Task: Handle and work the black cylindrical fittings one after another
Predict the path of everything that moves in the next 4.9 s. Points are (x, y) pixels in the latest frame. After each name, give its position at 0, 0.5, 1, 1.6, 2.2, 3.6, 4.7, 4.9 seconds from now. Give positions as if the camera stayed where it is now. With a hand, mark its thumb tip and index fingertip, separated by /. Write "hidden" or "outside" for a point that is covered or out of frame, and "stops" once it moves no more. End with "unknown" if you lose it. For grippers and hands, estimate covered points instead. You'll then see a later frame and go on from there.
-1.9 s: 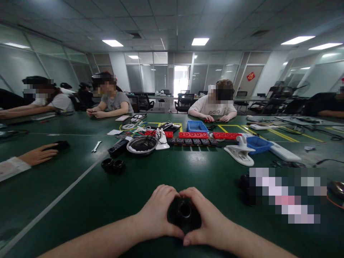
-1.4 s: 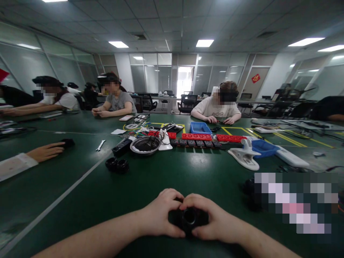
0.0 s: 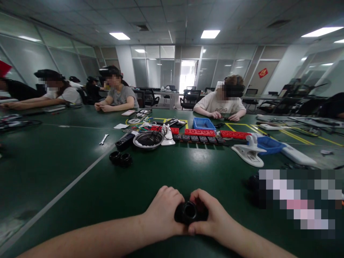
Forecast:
left hand: (193, 236)/(181, 209) (187, 230)/(190, 205) (193, 230)/(181, 209) (193, 241)/(183, 203) (190, 234)/(191, 208) (193, 236)/(185, 213) (190, 234)/(191, 210) (189, 234)/(192, 207)
right hand: (188, 231)/(191, 205) (198, 225)/(183, 199) (189, 225)/(191, 205) (197, 232)/(190, 198) (197, 232)/(185, 204) (192, 240)/(190, 209) (197, 233)/(185, 206) (200, 236)/(183, 201)

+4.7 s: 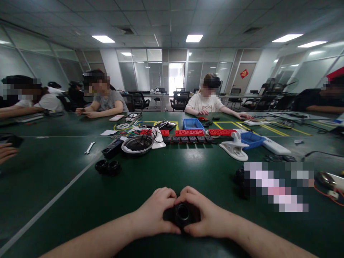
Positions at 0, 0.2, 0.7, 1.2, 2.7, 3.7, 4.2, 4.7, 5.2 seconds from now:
black cylindrical fitting body: (183, 213) (182, 213) (182, 213) (183, 213) (183, 211) (189, 194) (190, 196) (184, 202) (119, 190)
black fitting collar ring: (181, 216) (181, 216) (180, 215) (181, 217) (181, 213) (90, 193) (92, 184) stops
left hand: (182, 236)/(182, 211) (180, 236)/(183, 208) (185, 235)/(175, 216) (182, 241)/(179, 209) (180, 229)/(176, 212) (102, 194)/(95, 195) (104, 201)/(86, 206) (184, 214)/(191, 193) (125, 195)/(129, 184)
right hand: (188, 234)/(175, 209) (190, 237)/(173, 204) (182, 234)/(179, 207) (185, 239)/(174, 199) (188, 226)/(180, 206) (187, 202)/(183, 181) (186, 195)/(186, 176) (198, 182)/(198, 197) (192, 189)/(187, 184)

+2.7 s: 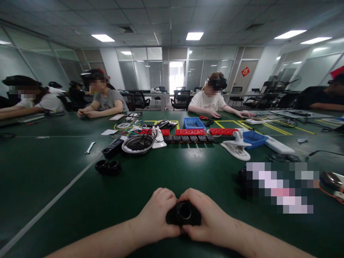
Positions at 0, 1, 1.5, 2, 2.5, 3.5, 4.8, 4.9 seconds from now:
black cylindrical fitting body: (185, 212) (190, 194) (191, 196) (185, 202) (120, 190) (84, 172) (93, 179) (93, 179)
black fitting collar ring: (182, 215) (90, 194) (93, 183) stops
left hand: (181, 231)/(178, 213) (102, 195)/(95, 196) (104, 202)/(86, 207) (186, 215)/(193, 194) (126, 196)/(129, 185) (91, 175)/(91, 164) (158, 228)/(163, 192) unknown
right hand: (190, 228)/(181, 208) (189, 203)/(184, 181) (187, 196)/(188, 176) (199, 183)/(200, 198) (193, 190)/(188, 185) (191, 191)/(187, 190) (221, 157)/(219, 144) (235, 152)/(237, 145)

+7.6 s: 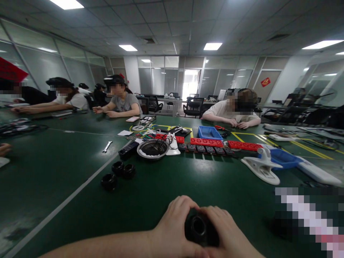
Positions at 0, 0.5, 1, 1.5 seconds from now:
black cylindrical fitting with collar: (198, 227) (203, 236) (201, 230) (200, 231)
left hand: outside/(198, 214) outside/(206, 223) outside/(200, 221) (208, 257)/(207, 223)
right hand: (198, 255)/(197, 223) outside/(195, 231) (194, 248)/(202, 232) (206, 251)/(206, 235)

